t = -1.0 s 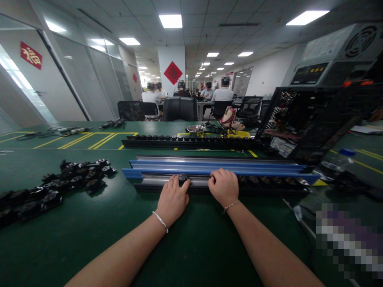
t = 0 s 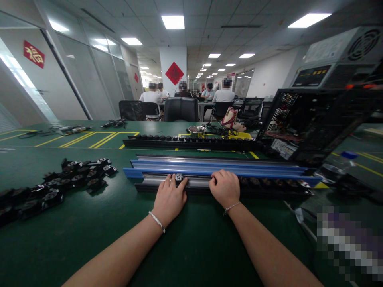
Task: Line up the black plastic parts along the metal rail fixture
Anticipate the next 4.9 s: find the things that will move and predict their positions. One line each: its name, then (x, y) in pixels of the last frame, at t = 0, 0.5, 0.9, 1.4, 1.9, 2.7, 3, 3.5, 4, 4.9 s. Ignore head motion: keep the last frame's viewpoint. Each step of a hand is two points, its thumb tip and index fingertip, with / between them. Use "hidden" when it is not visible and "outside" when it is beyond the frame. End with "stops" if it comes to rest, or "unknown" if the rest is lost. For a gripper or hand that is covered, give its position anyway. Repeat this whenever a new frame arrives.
small black plastic fan part: (178, 178) (176, 178) (173, 178) (172, 177) (172, 176) (167, 176) (166, 174) (166, 175) (162, 174) (159, 174)
left hand: (184, 191)/(186, 178) (183, 190)/(184, 177) (184, 189)/(181, 177) (183, 186)/(180, 177) (182, 185)/(179, 176) (179, 184)/(175, 173) (177, 182)/(174, 174) (175, 182)/(173, 174) (174, 183)/(170, 173) (167, 178)/(167, 175)

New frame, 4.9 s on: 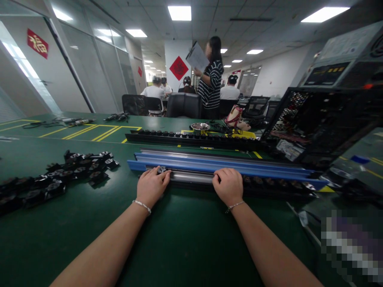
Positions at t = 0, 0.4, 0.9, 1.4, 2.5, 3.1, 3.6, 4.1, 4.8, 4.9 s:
small black plastic fan part: (161, 170) (160, 170) (159, 169) (157, 171) (149, 170) (144, 169) (135, 168) (122, 170) (111, 172) (112, 172)
left hand: (169, 175)/(169, 171) (167, 174)/(167, 171) (165, 173)/(166, 169) (163, 171)/(156, 169) (154, 169)/(149, 168) (149, 168)/(144, 168) (141, 166)/(136, 167) (129, 169)/(121, 172) (118, 171)/(109, 171) (117, 171)/(108, 170)

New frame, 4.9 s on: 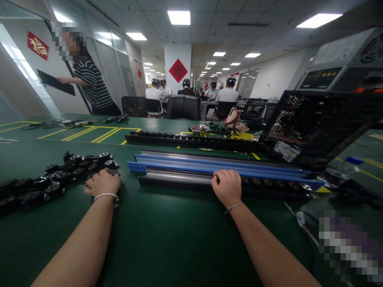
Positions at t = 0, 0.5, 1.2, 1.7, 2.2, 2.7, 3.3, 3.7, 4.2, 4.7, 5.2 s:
small black plastic fan part: hidden hidden hidden hidden (213, 179) (214, 178) (212, 178) (209, 179) (206, 178) (202, 177) (200, 177)
left hand: (117, 173)/(108, 172) (116, 171)/(105, 169) (184, 191)/(189, 179) (184, 191)/(188, 180) (182, 191)/(188, 181) (182, 191)/(188, 181) (182, 192)/(188, 181) (183, 196)/(192, 182) (188, 200)/(199, 186) stops
right hand: (216, 176)/(214, 176) (216, 176)/(214, 174) (215, 176)/(213, 174) (214, 177)/(212, 174) (211, 178)/(209, 174) (216, 180)/(216, 175) (212, 181)/(212, 175) (209, 181)/(209, 174) (206, 180)/(206, 174) (204, 179)/(204, 174) (206, 179)/(203, 173)

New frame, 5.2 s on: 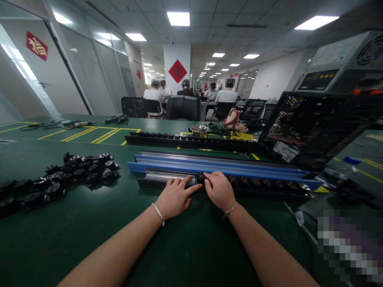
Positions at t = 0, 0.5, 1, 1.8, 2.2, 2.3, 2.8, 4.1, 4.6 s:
small black plastic fan part: (200, 178) (197, 178) (192, 176) (186, 177) (182, 175) (180, 175) (178, 174) (162, 173) (157, 173)
left hand: (190, 200)/(201, 185) (190, 199)/(201, 184) (194, 198)/(199, 179) (195, 193)/(194, 177) (191, 191)/(189, 176) (191, 191)/(187, 176) (190, 188)/(185, 173) (178, 182)/(168, 170) (173, 180)/(163, 170)
right hand: (207, 180)/(203, 174) (204, 181)/(201, 174) (201, 182)/(196, 173) (199, 188)/(200, 184) stops

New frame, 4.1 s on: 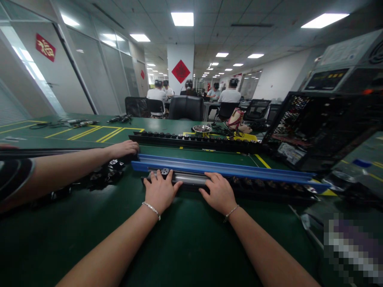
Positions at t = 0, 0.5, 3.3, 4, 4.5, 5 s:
small black plastic fan part: (165, 172) (160, 172) hidden hidden (100, 181) (100, 181)
right hand: (201, 189)/(204, 185) (201, 189)/(204, 186) (201, 189)/(204, 185) (201, 189)/(204, 185) (201, 188)/(203, 185) (213, 177)/(212, 178)

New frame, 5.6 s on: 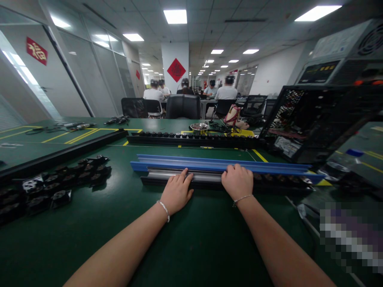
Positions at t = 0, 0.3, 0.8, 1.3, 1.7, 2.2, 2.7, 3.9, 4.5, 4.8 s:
small black plastic fan part: hidden hidden (228, 171) (226, 173) (223, 174) (220, 174) (217, 176) (210, 176) (205, 175) (201, 175)
left hand: (192, 190)/(193, 175) (190, 190)/(193, 175) (190, 190)/(193, 176) (190, 190)/(193, 175) (190, 190)/(193, 176) (190, 190)/(193, 176) (190, 190)/(193, 176) (190, 192)/(191, 179) (193, 196)/(198, 181) (192, 197)/(201, 180)
right hand: (226, 171)/(229, 173) (225, 171)/(226, 173) (225, 168)/(227, 170) (224, 170)/(227, 175) (219, 172)/(225, 176) (216, 172)/(223, 177) (213, 175)/(219, 176) (209, 178)/(212, 176) (207, 178)/(210, 178) (208, 178)/(205, 177)

